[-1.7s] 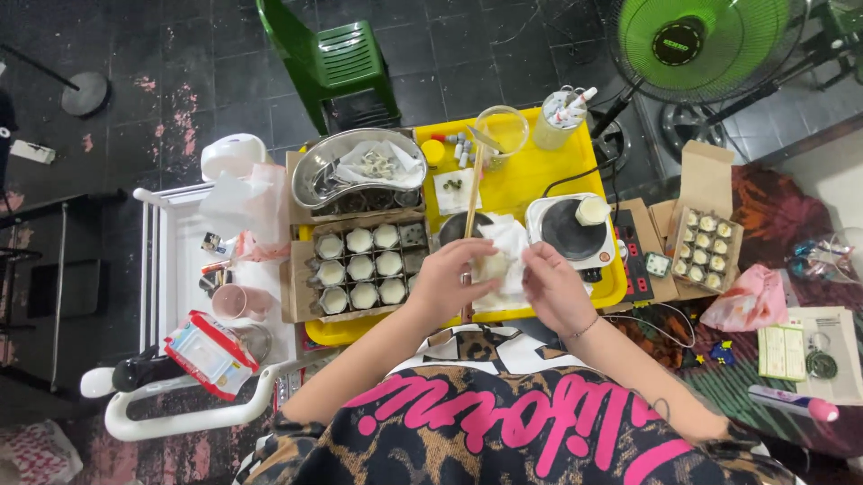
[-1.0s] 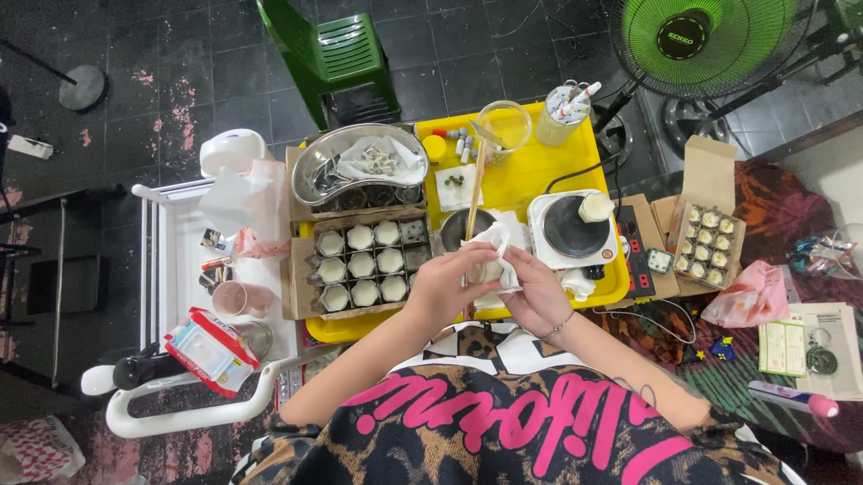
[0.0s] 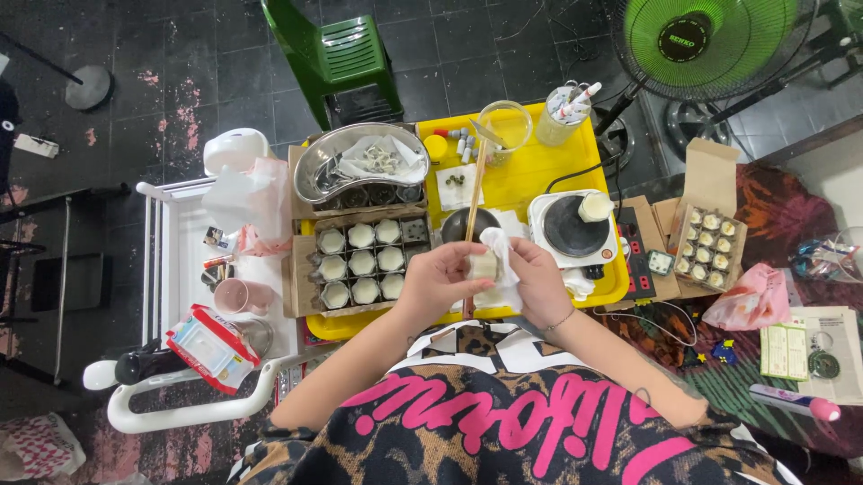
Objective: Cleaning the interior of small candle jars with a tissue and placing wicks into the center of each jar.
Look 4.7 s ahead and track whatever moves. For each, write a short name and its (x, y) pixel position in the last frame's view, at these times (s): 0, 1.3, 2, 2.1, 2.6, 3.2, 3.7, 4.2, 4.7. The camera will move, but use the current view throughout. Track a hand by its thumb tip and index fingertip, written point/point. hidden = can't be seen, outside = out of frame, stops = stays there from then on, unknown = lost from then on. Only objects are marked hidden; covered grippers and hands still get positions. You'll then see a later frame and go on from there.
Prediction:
small glass candle jar with white wax: (481, 265) (461, 239) (488, 253) (489, 255) (486, 260) (482, 263) (490, 244) (541, 220) (560, 212)
crumpled white tissue: (500, 261) (495, 246) (499, 241) (499, 242) (505, 253) (502, 253) (514, 255) (515, 290) (515, 292)
left hand: (487, 283)/(484, 253) (463, 241)/(457, 220) (496, 272)/(483, 238) (499, 278)/(485, 245) (497, 276)/(491, 248) (501, 280)/(487, 228) (504, 261)/(489, 214) (542, 239)/(544, 205) (557, 237)/(562, 188)
right hand: (506, 248)/(493, 245) (508, 244)/(504, 235) (506, 249)/(497, 233) (508, 249)/(496, 234) (509, 253)/(507, 237) (508, 252)/(514, 235) (530, 254)/(531, 239) (519, 300)/(519, 282) (521, 307)/(524, 291)

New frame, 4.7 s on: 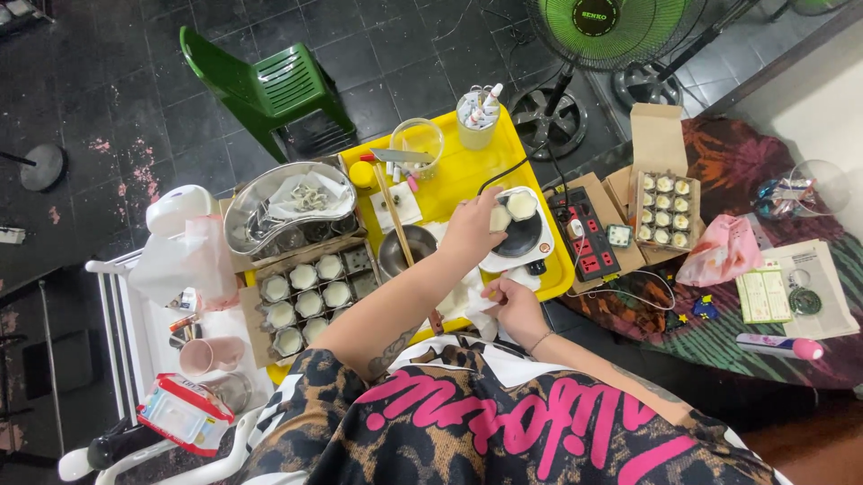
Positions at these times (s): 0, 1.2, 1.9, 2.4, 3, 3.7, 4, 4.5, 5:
crumpled white tissue: (479, 299) (460, 295) stops
left hand: (504, 239)/(499, 190) (443, 302)/(448, 278) (497, 241)/(484, 192) (504, 231)/(501, 194) (504, 231)/(496, 190) (405, 289)/(397, 269) (337, 302)/(328, 290) (390, 319)/(365, 308) (395, 314)/(374, 304)
right hand: (486, 313)/(486, 297) (472, 295)/(466, 286) (529, 229)/(532, 187) (527, 222)/(516, 190) (532, 220)/(509, 188) (504, 260)/(504, 246) (461, 318)/(453, 306) (468, 310)/(465, 303) (415, 329)/(437, 324)

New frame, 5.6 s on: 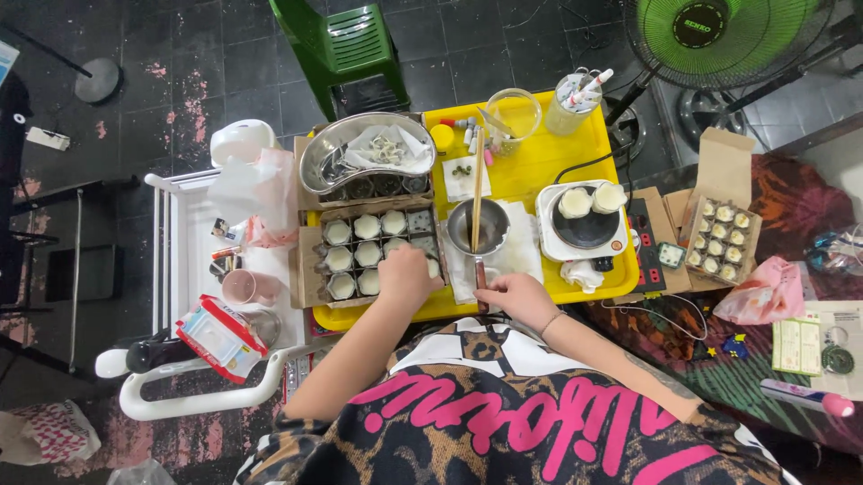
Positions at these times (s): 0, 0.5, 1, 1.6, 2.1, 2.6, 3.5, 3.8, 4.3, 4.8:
small glass candle jar with white wax: (430, 268) (439, 240) (467, 228) (476, 241) (476, 238) (462, 226) (462, 233) (460, 231) (472, 236) (473, 232)
left hand: (439, 285)/(416, 268) (438, 249)/(430, 240) (462, 243)/(455, 218) (471, 258)/(467, 233) (471, 255)/(465, 229) (457, 235)/(452, 214) (463, 240)/(454, 220) (457, 240)/(453, 219) (463, 250)/(460, 230) (470, 249)/(465, 227)
right hand: (478, 296)/(487, 304) (502, 272)/(516, 281) (503, 270)/(508, 243) (481, 281)/(485, 224) (484, 280)/(493, 221) (497, 267)/(508, 205) (498, 277)/(504, 216) (494, 267)/(503, 212) (497, 267)/(492, 212) (503, 264)/(501, 218)

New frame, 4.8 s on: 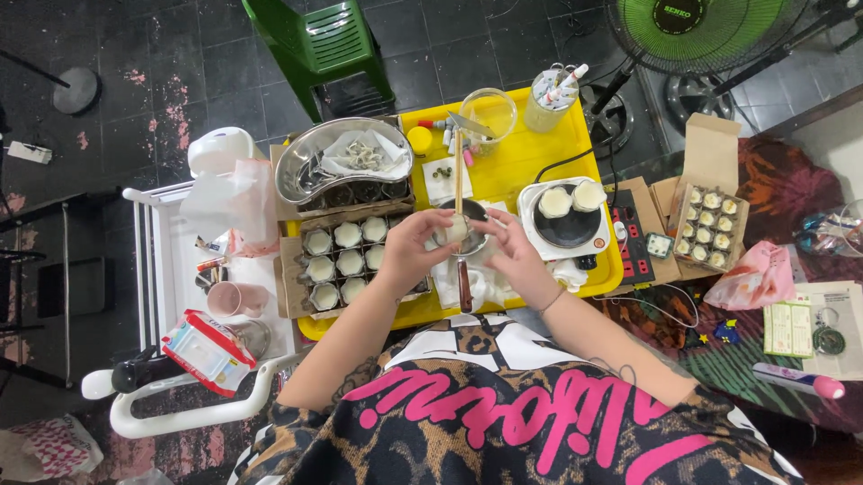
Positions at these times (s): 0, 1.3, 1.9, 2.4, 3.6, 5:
small glass candle jar with white wax: (454, 230) (440, 226) (442, 229) (460, 247) (500, 262) (499, 242)
crumpled white tissue: (489, 286) hidden (490, 277) (505, 262) (516, 257) (506, 223)
left hand: (455, 247)/(449, 225) (436, 224)/(435, 211) (441, 227)/(438, 213) (457, 248)/(460, 228) (504, 280)/(502, 245) (499, 262)/(493, 230)
right hand: (489, 261)/(486, 214) (489, 284)/(468, 247) (481, 289)/(489, 279) (511, 278)/(520, 275) (518, 233)/(510, 231) (520, 243)/(512, 215)

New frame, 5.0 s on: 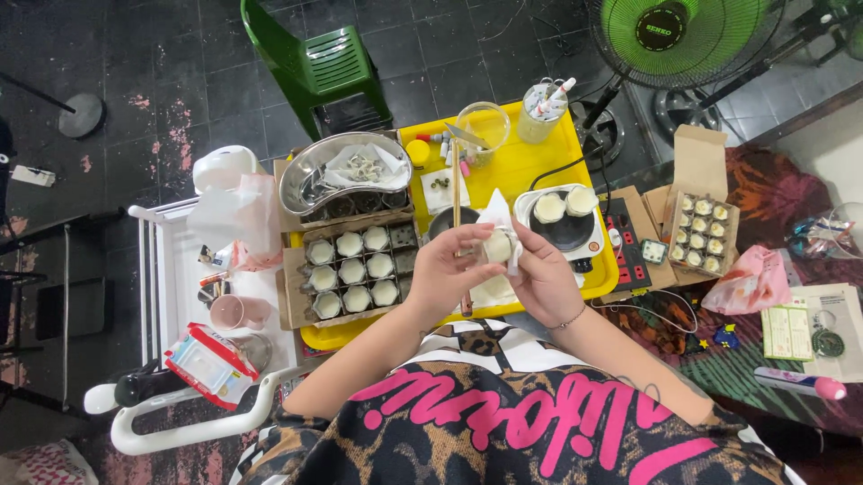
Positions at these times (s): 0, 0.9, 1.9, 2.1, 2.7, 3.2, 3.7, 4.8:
small glass candle jar with white wax: (495, 248) (469, 253) (460, 234) (473, 237) (472, 239) (464, 232) (480, 236) (446, 236)
crumpled white tissue: (502, 229) (496, 248) (487, 247) (496, 240) (504, 236) (504, 223) (499, 226) (469, 241)
left hand: (496, 267)/(489, 236) (492, 264)/(477, 236) (450, 227)/(454, 215) (463, 231)/(462, 219) (464, 234)/(465, 221) (457, 230)/(456, 213) (485, 255)/(472, 227) (445, 254)/(435, 231)
right hand: (516, 249)/(508, 221) (502, 253)/(499, 227) (483, 266)/(483, 237) (486, 258)/(493, 241) (497, 257)/(527, 236) (514, 241)/(520, 212) (504, 241)/(509, 222) (478, 264)/(486, 211)

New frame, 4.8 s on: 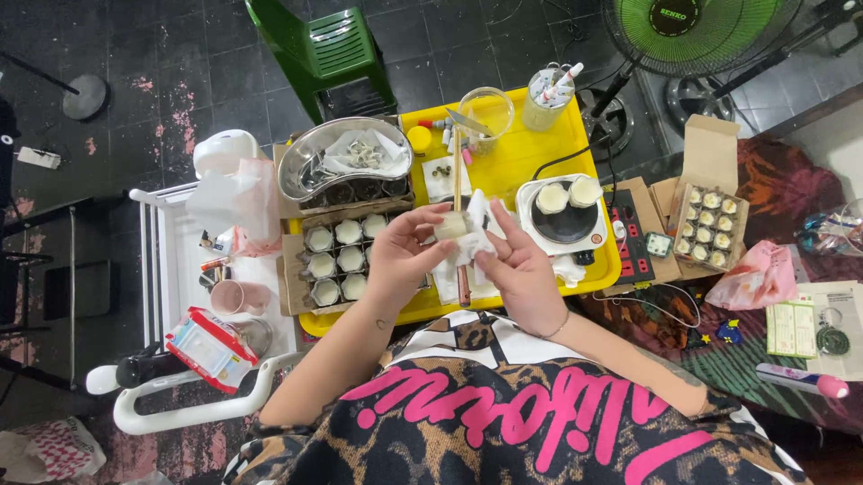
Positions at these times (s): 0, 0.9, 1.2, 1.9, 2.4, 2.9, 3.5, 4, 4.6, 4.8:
small glass candle jar with white wax: (450, 229) (436, 231) (453, 243) (486, 268) (481, 266) (484, 266) (510, 261) (585, 234) (591, 217) (592, 217)
crumpled white tissue: (473, 234) (472, 256) (474, 249) (509, 258) (502, 270) (517, 262) stops
left hand: (448, 247)/(440, 223) (422, 232)/(421, 184) (446, 257)/(432, 193) (499, 289)/(492, 234) (491, 283)/(493, 224) (491, 283)/(497, 221) (494, 265)/(475, 207) (445, 232)/(460, 213) (440, 246)/(447, 222) (441, 247)/(447, 224)
right hand: (483, 259)/(491, 204) (486, 254)/(476, 236) (494, 247)/(480, 226) (503, 239)/(498, 228) (496, 282)/(496, 274) (489, 301)/(504, 248) (499, 277)/(508, 238) (564, 245)/(594, 217) (570, 229)/(615, 199) (571, 230)/(615, 200)

